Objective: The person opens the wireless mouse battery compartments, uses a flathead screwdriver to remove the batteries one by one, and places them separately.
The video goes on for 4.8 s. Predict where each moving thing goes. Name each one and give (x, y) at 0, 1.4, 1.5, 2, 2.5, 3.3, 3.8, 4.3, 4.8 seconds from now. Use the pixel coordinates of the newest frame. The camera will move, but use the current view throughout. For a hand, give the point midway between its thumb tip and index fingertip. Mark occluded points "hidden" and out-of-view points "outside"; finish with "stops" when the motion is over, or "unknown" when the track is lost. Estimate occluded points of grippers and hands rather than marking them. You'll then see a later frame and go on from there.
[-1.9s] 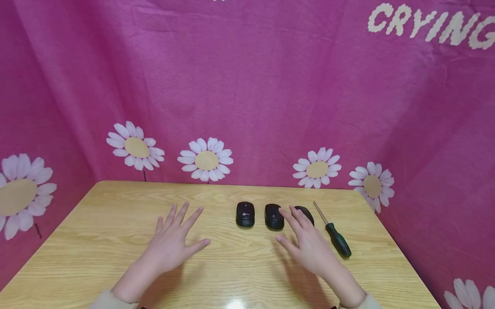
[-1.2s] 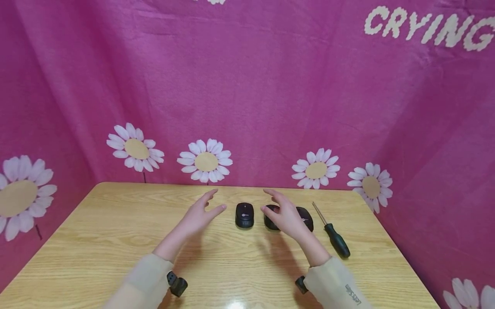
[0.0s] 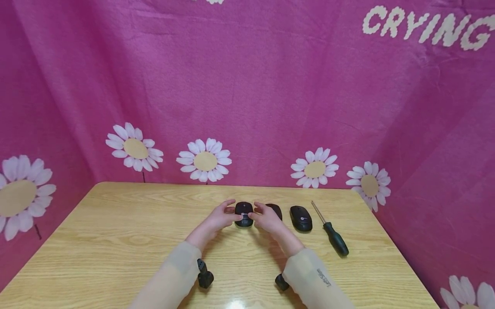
black wireless mouse: (244, 215) (238, 210) (238, 209) (240, 204) (240, 202) (239, 217) (238, 229) (239, 232) (240, 236)
left hand: (242, 206) (236, 204) (236, 203) (238, 199) (237, 197) (236, 211) (235, 222) (232, 229) (235, 232)
right hand: (254, 206) (251, 205) (251, 204) (252, 202) (253, 201) (253, 218) (253, 230) (254, 233) (254, 235)

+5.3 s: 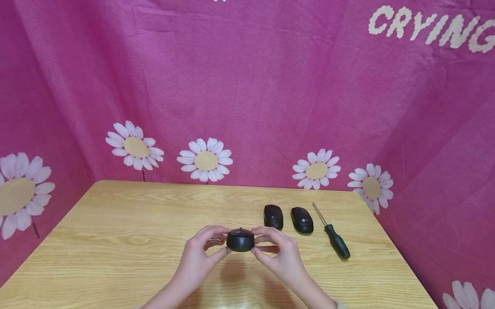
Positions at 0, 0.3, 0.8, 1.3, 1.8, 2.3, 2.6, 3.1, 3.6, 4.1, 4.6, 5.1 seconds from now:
black wireless mouse: (241, 239) (240, 240) (240, 244) (238, 248) (237, 254) (238, 261) (239, 266) (239, 268) (240, 267) (240, 266) (240, 266) (238, 271)
left hand: (236, 237) (235, 236) (236, 238) (235, 238) (235, 239) (235, 243) (236, 245) (237, 247) (238, 247) (239, 247) (238, 246) (237, 250)
right hand: (256, 237) (255, 238) (254, 239) (252, 240) (252, 241) (250, 242) (248, 246) (246, 250) (248, 249) (248, 247) (247, 246) (248, 241)

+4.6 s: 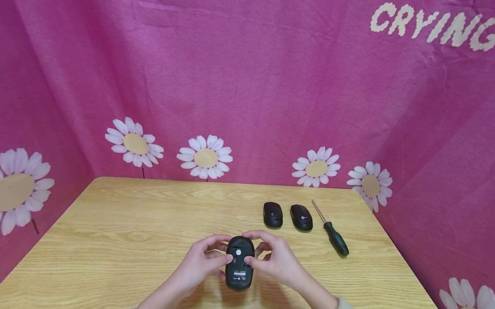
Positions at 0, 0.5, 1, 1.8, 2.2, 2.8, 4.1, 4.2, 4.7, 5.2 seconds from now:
black wireless mouse: (240, 263) (238, 268) (235, 269) (220, 267) (215, 267) (214, 268) (213, 267) (214, 267) (212, 265) (211, 263)
black battery cover: (246, 246) (246, 241) (245, 233) (240, 212) (236, 206) (232, 210) (230, 215) stops
left hand: (238, 244) (237, 247) (234, 249) (219, 248) (215, 248) (214, 249) (213, 248) (213, 248) (211, 245) (210, 243)
right hand: (247, 244) (248, 239) (248, 229) (244, 208) (240, 203) (236, 206) (235, 212) (235, 212) (236, 209) (240, 202)

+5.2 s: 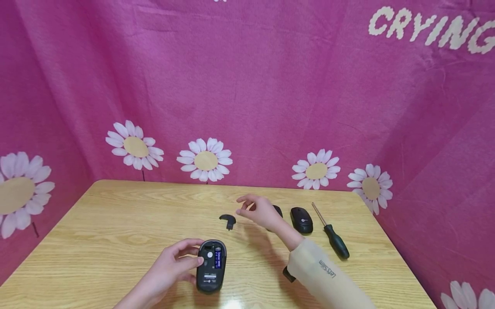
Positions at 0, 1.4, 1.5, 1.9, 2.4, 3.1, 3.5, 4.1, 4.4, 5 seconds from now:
black wireless mouse: (211, 266) (222, 267) (223, 268) (226, 275) (229, 282) (238, 268) (243, 253) (239, 249) stops
left hand: (210, 246) (222, 246) (223, 247) (227, 252) (232, 258) (229, 245) (232, 249) (239, 246) (242, 245) (242, 248)
right hand: (240, 204) (242, 234) (241, 237) (239, 249) (239, 259) (252, 246) (259, 239) (256, 239) stops

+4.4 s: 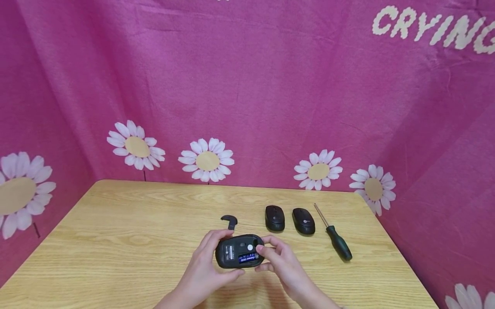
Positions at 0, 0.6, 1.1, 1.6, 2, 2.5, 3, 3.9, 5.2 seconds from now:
black wireless mouse: (240, 251) (239, 253) (236, 254) (231, 254) (227, 254) (224, 253) stops
left hand: (244, 247) (244, 250) (241, 251) (238, 250) (234, 250) (230, 249) stops
right hand: (257, 242) (257, 243) (265, 238) (287, 223) (305, 212) (323, 205) (329, 208) (335, 224) (330, 230)

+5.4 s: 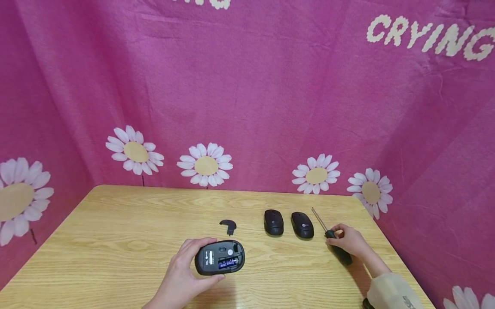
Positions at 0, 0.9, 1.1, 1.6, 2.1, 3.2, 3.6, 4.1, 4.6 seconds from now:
black wireless mouse: (220, 257) (219, 256) (219, 256) (217, 254) (215, 253) stops
green-handled flathead screwdriver: (334, 239) (338, 229) (340, 225) (342, 213) (337, 207) (314, 218) (308, 228) (302, 240) (295, 250)
left hand: (226, 254) (226, 252) (225, 251) (224, 251) (221, 250) stops
right hand: (330, 233) (332, 221) (333, 216) (335, 205) (330, 199) (309, 213) (302, 222) (298, 236) (291, 250)

